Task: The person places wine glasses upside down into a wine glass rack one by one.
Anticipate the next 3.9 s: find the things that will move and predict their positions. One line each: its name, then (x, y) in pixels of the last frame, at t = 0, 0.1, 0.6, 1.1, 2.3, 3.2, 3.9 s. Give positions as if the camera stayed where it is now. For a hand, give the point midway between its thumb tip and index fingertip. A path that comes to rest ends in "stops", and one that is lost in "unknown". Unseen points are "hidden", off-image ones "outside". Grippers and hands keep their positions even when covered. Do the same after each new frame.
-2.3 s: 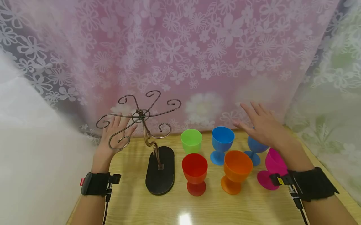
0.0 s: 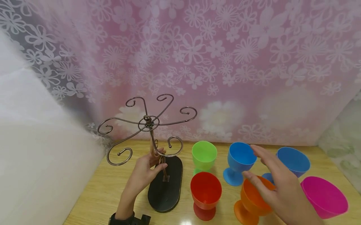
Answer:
red plastic wine glass: (206, 194) (206, 194) (206, 194) (205, 193) (203, 177) (200, 172) (205, 178)
left hand: (168, 157) (169, 156) (169, 153) (168, 153) (192, 178) (197, 168) (202, 173)
right hand: (248, 160) (240, 166) (211, 185) (206, 186) (215, 182) (214, 176) (209, 182)

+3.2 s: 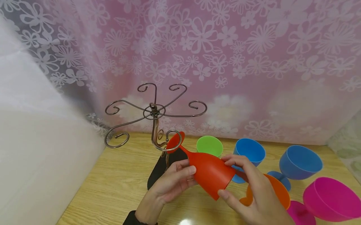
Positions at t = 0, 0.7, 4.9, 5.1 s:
red plastic wine glass: (205, 169) (210, 175) hidden (146, 168)
right hand: (221, 174) (216, 181) (255, 165) (267, 174)

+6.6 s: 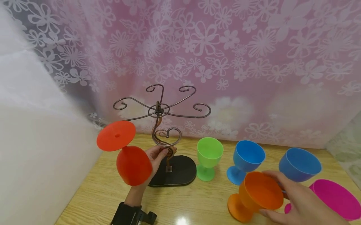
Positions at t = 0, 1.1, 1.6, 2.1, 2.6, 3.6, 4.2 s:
orange plastic wine glass: (256, 196) (221, 173) (212, 173) (208, 171) (214, 179) (216, 173) (213, 166)
left hand: (173, 149) (198, 182) (204, 165) (204, 162) (209, 167) (183, 168) (173, 151)
right hand: (260, 190) (239, 176) (231, 176) (226, 173) (222, 184) (221, 180) (218, 174)

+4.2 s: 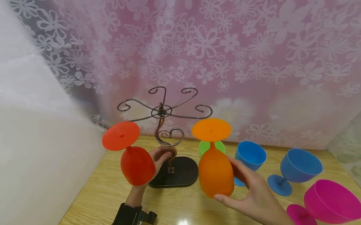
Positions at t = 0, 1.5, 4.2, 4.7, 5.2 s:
metal wine glass rack with black base: (162, 139) hidden (169, 138) stops
red plastic wine glass: (134, 159) hidden (129, 121) (138, 123) (138, 122)
orange plastic wine glass: (215, 165) (188, 175) (141, 163) (138, 158) (139, 158)
right hand: (220, 173) (197, 183) unknown

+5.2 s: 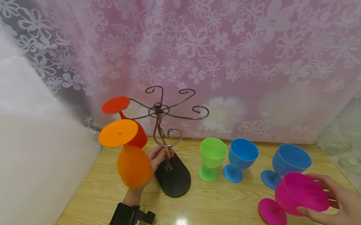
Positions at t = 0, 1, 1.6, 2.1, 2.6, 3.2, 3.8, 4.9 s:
magenta plastic wine glass: hidden (220, 173) (210, 168) (204, 169) (206, 175) (209, 176) (212, 163) (203, 161)
left hand: (171, 151) (182, 183) (197, 161) (198, 162) (202, 167) (207, 170) (183, 173) (173, 149)

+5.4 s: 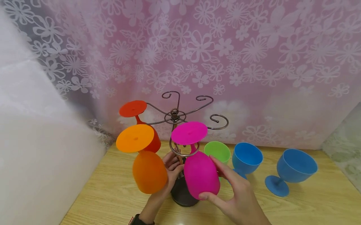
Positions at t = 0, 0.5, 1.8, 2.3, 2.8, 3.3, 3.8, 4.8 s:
metal wine glass rack with black base: (177, 147) (176, 130) (175, 128) (177, 139) (173, 141) stops
red plastic wine glass: (145, 126) (147, 127) (149, 127) (152, 119) (155, 115) (160, 114) stops
orange plastic wine glass: (147, 164) (147, 165) (142, 159) (136, 149) (130, 137) (130, 123) stops
magenta plastic wine glass: (199, 167) (193, 174) (183, 174) (167, 171) (154, 166) (144, 161) stops
green plastic wine glass: (218, 154) (218, 154) (218, 154) (218, 154) (218, 154) (209, 161) (208, 165) (197, 177)
left hand: (183, 156) (185, 161) (181, 161) (173, 167) (174, 152) (173, 152) (173, 152) (195, 163)
right hand: (207, 174) (200, 182) (206, 174) (225, 158) (224, 157) (223, 157) (221, 159) (210, 177)

